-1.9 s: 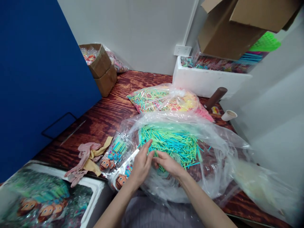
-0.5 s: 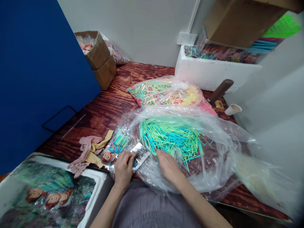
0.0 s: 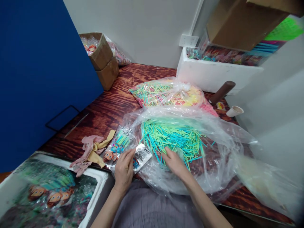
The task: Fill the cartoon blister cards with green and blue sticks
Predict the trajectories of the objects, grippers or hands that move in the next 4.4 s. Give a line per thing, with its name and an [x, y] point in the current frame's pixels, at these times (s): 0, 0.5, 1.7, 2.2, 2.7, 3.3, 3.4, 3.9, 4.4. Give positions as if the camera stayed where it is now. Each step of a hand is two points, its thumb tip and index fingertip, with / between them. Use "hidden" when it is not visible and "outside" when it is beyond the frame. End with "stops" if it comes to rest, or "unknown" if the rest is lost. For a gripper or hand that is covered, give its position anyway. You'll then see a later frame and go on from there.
clear cartoon girl packet: [134, 158] [130, 162] [138, 158] [138, 159] [137, 160] [144, 168] [144, 168] [144, 170] [145, 171]
small bunch of green sticks: [164, 152] [162, 151] [161, 158] [160, 157] [161, 158] [165, 136] [162, 138] [163, 148] [164, 151]
left hand: [132, 156]/[136, 151] [129, 150]/[127, 151] [138, 158]/[139, 158] [135, 153]/[134, 164] [131, 154]/[133, 157] [146, 160]/[150, 158] [146, 161]/[150, 159] [148, 160]/[150, 160] [148, 161]/[151, 162]
right hand: [161, 154]/[162, 158] [158, 150]/[157, 150] [156, 157]/[152, 158] [156, 157]/[152, 158] [156, 157]/[152, 158] [166, 132]/[164, 132] [164, 133]/[162, 134] [163, 143]/[161, 144] [163, 148]/[161, 147]

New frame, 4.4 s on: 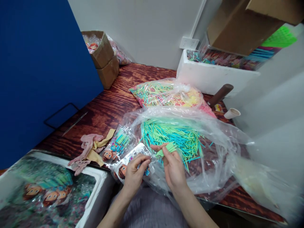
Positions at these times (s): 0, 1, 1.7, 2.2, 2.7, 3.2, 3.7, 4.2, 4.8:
clear cartoon girl packet: [146, 169] [142, 171] [116, 145] [121, 141] [118, 144] stops
clear cartoon girl packet: hidden hidden [131, 163] [131, 163] [131, 163] [131, 163] [131, 163] [141, 155] [138, 154]
small bunch of green sticks: [165, 150] [143, 168] [120, 141] [124, 139] [121, 139] stops
small bunch of green sticks: hidden hidden hidden hidden hidden [159, 148] [159, 149] [160, 154] [159, 155]
left hand: [149, 160]/[152, 161] [143, 158]/[144, 158] [118, 134]/[118, 135] [119, 133]/[120, 133] [113, 137]/[115, 135] [144, 143]/[145, 136] [145, 143]/[147, 136] [141, 154]/[139, 145] [138, 149]/[135, 151]
right hand: [164, 146]/[162, 146] [147, 164]/[140, 163] [162, 131]/[160, 131] [155, 132]/[154, 131] [166, 126]/[165, 127] [157, 150]/[160, 154] [156, 151]/[154, 152] [157, 154]/[152, 154] [157, 156]/[152, 155]

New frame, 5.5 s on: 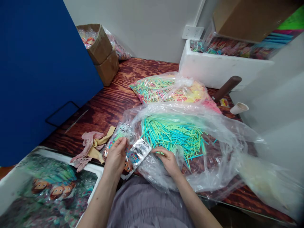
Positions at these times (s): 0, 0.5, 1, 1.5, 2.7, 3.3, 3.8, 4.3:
clear cartoon girl packet: [130, 156] [135, 154] [142, 162] [145, 168] [142, 163] [129, 160] [115, 144] [121, 140]
small bunch of green sticks: [161, 153] [160, 153] [171, 139] [161, 143] [144, 158] [130, 160] [117, 140] [121, 137]
left hand: [128, 138]/[127, 142] [135, 144]/[132, 149] [144, 152]/[145, 152] [149, 153]/[151, 155] [142, 153]/[144, 151] [129, 153]/[132, 152] [111, 134]/[113, 134] [114, 133]/[114, 130]
right hand: [156, 154]/[152, 152] [156, 154]/[152, 152] [170, 136]/[169, 136] [162, 138]/[161, 138] [146, 155]/[140, 150] [136, 165]/[130, 152] [156, 129]/[156, 128] [156, 129]/[155, 129]

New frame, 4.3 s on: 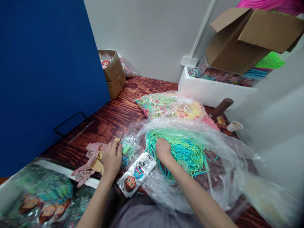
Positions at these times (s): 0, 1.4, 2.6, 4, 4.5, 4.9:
clear cartoon girl packet: [136, 174] [134, 174] [143, 166] [139, 167] [137, 170] [136, 169]
small bunch of green sticks: hidden [166, 166] [167, 170] [174, 151] [176, 163] [175, 168]
left hand: [121, 145]/[121, 142] [155, 168]/[157, 161] [144, 160]/[145, 163] [139, 156]/[141, 150] [137, 156]/[136, 160] [135, 157]/[136, 159]
right hand: [161, 143]/[159, 143] [163, 168]/[160, 170] [163, 171]/[159, 170] [174, 151]/[169, 148] [171, 162]/[167, 160] [170, 167]/[166, 165]

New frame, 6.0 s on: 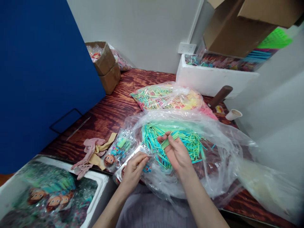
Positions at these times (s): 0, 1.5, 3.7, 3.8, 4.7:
clear cartoon girl packet: [146, 165] [133, 167] [119, 149] [121, 146] [123, 144]
small bunch of green sticks: [170, 140] [136, 162] [122, 144] [123, 144] [124, 143]
stack of filled cartoon packets: [118, 151] [118, 151] [118, 151] [118, 151] [121, 146]
left hand: [148, 158]/[152, 162] [137, 154]/[140, 150] [119, 155]/[114, 142] [123, 153]/[115, 137] [126, 153]/[117, 136]
right hand: [169, 135]/[167, 134] [138, 154]/[133, 157] unknown

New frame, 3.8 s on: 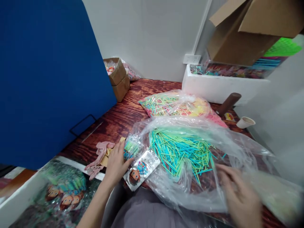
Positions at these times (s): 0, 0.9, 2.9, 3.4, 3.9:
stack of filled cartoon packets: [130, 152] [130, 150] [59, 195] [54, 195] [55, 198]
left hand: [131, 157]/[125, 141] [134, 157]/[127, 140] [85, 196]/[71, 189] unknown

